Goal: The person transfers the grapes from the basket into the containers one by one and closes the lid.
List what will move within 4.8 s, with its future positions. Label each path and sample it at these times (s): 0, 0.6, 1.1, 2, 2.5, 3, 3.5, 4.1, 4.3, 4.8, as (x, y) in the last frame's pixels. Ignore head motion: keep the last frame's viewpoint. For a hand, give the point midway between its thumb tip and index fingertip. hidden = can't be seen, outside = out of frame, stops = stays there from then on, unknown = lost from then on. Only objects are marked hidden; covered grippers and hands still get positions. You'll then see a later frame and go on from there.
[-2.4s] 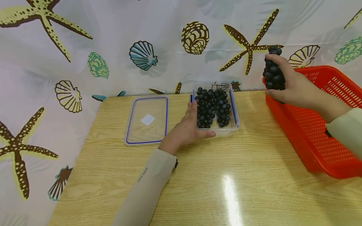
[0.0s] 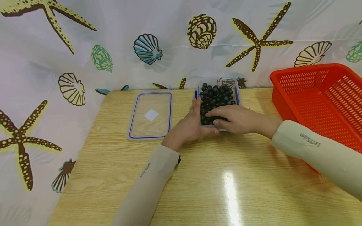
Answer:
right hand: (198, 119) (195, 119) (201, 113) (221, 113) (222, 113) (228, 113) (225, 119) (227, 116) (227, 109) (185, 110)

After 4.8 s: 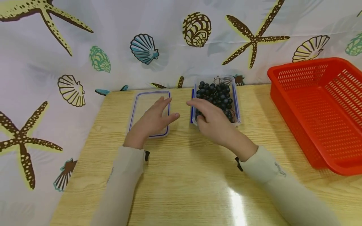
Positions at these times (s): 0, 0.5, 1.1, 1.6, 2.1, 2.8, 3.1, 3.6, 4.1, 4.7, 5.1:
clear plastic lid with blue seal: (149, 110) (150, 114) (149, 115) (149, 111) (147, 101) (146, 89) (146, 78) (150, 75) (151, 72) (164, 81) (172, 80)
left hand: (166, 106) (139, 107) (134, 106) (133, 101) (129, 92) (119, 84) (113, 79) (106, 75) (104, 75) (117, 77) (138, 78)
right hand: (182, 109) (154, 118) (151, 111) (151, 108) (153, 99) (158, 88) (164, 83) (168, 82) (173, 81) (182, 84) (188, 79)

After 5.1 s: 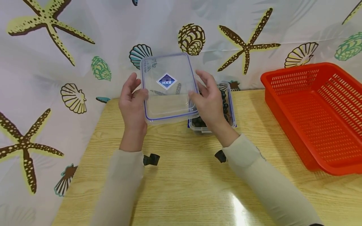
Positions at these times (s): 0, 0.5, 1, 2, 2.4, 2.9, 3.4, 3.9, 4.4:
clear plastic lid with blue seal: (168, 86) (187, 85) (204, 93) (211, 103) stops
left hand: (136, 85) (158, 85) (176, 91) (184, 96) (183, 99) stops
right hand: (183, 84) (197, 83) (210, 88) (215, 98) (215, 101) (215, 103) (215, 101) stops

